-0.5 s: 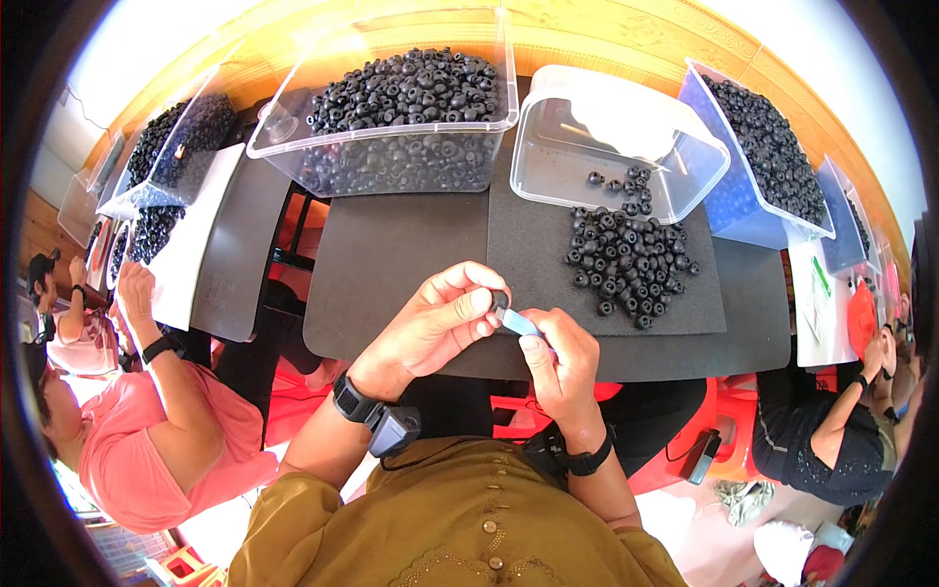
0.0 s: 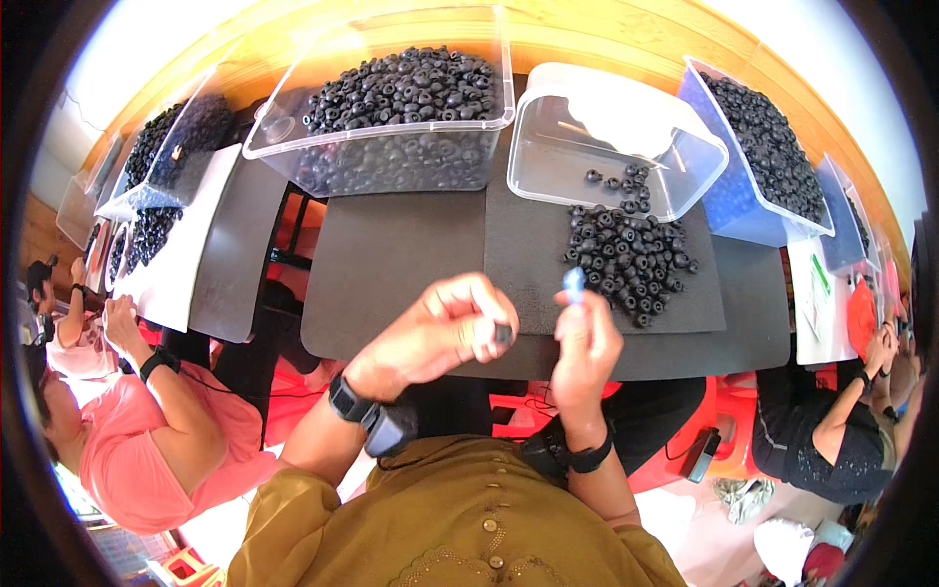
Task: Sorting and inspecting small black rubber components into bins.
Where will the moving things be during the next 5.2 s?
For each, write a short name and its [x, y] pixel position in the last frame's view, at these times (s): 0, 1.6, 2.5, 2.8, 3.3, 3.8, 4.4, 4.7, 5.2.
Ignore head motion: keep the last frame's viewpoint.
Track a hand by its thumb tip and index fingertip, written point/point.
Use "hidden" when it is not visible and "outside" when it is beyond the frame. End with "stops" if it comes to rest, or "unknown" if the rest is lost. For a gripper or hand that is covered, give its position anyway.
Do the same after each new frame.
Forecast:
light blue utility knife: [574, 286] [640, 308] [542, 319] [526, 328] [524, 325] [520, 325] [567, 297] [562, 316] [623, 299]
small black rubber grommet: hidden [558, 255] [506, 295] [499, 293] [500, 302] [493, 301] [495, 337] [535, 330] [472, 105]
left hand: [485, 326]/[497, 319] [555, 265]/[558, 247] [491, 293]/[504, 277] [484, 292]/[496, 279] [482, 302]/[491, 287] [476, 297]/[493, 289] [481, 327]/[493, 321] [525, 324]/[528, 319] [456, 118]/[454, 110]
right hand: [567, 305]/[561, 302] [603, 310]/[592, 300] [543, 327]/[540, 317] [526, 334]/[529, 323] [524, 335]/[530, 323] [523, 333]/[527, 322] [573, 307]/[563, 298] [530, 340]/[543, 314] [586, 315]/[571, 305]

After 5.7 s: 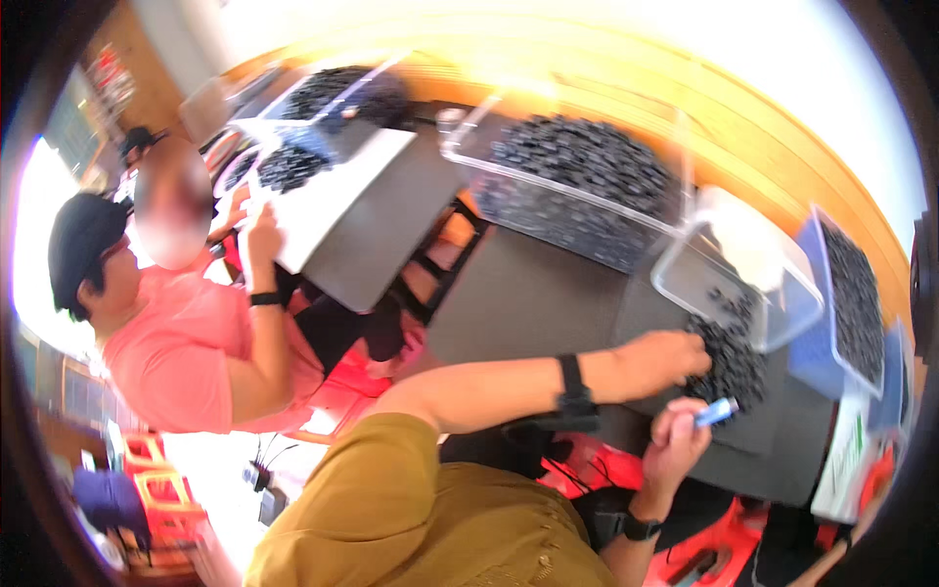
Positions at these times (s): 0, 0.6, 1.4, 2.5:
light blue utility knife: [713, 414] [707, 411] [670, 390] [622, 393]
small black rubber grommet: hidden hidden [634, 345] [614, 365]
left hand: [679, 378]/[693, 367] [651, 386]/[655, 376] [624, 340]/[636, 337] [604, 350]/[614, 355]
right hand: [689, 413]/[674, 409] [695, 411]/[669, 419] [663, 401]/[650, 383] [622, 403]/[623, 390]

